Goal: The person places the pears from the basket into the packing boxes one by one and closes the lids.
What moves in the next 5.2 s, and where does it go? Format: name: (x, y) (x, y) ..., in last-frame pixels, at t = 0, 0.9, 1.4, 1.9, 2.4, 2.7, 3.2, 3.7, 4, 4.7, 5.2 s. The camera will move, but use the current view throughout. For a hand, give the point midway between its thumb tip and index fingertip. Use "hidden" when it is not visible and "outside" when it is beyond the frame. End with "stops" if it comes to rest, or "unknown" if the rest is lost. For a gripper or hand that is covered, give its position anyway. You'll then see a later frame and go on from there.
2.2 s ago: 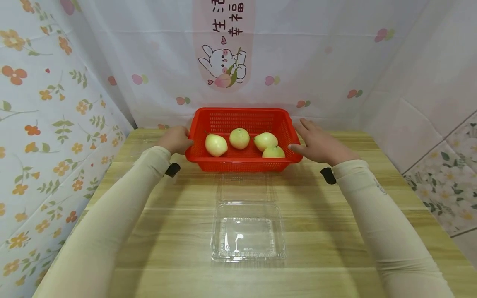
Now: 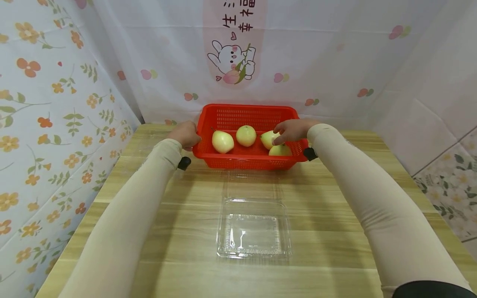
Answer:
right hand: (276, 139) (277, 146) (277, 150) stops

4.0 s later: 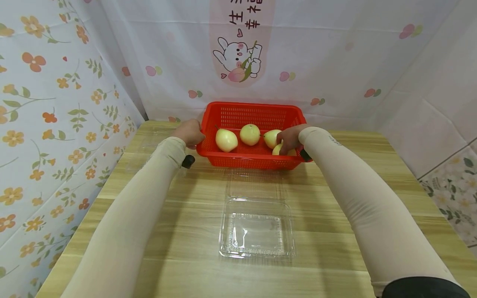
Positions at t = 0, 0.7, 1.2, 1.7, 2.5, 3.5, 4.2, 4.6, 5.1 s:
round yellow-green pear: (284, 151) (284, 150) (284, 150) (284, 149) (285, 148) (282, 142) (284, 140) (285, 142) (287, 143)
right hand: (282, 151) (282, 151) (279, 149) (281, 150) (281, 149) (278, 142) (281, 138) (282, 140) (286, 141)

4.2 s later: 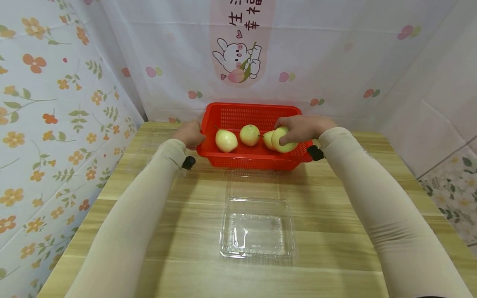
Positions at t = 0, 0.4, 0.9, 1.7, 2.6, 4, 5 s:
round yellow-green pear: (284, 140) (285, 142) (287, 143) (287, 147) (289, 161) (281, 187) (274, 204)
right hand: (281, 138) (281, 140) (285, 141) (287, 145) (289, 160) (278, 190) (272, 206)

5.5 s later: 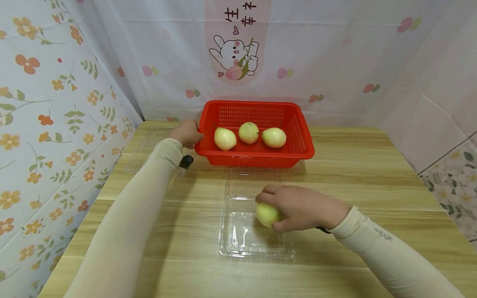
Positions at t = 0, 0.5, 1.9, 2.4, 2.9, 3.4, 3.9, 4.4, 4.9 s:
round yellow-green pear: (270, 214) (267, 226) (267, 221) stops
right hand: (268, 216) (267, 229) (269, 225) (271, 222) (268, 205) (278, 171) (287, 155) (288, 146) (289, 140)

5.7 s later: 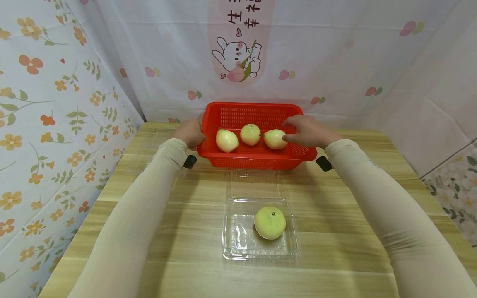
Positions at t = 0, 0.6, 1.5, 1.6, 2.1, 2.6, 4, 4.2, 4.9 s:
right hand: (287, 135) (280, 131) (279, 128) (278, 127) (277, 124) (277, 126) (270, 139) stops

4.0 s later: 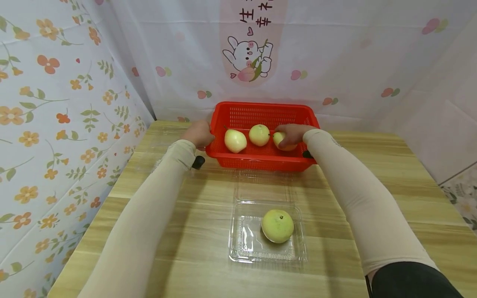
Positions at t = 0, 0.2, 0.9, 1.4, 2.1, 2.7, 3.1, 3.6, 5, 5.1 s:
pale yellow pear with stem: (285, 141) (285, 141) (285, 138) (284, 132) (283, 131) (283, 129) (283, 129) (283, 131) (281, 138) (281, 139)

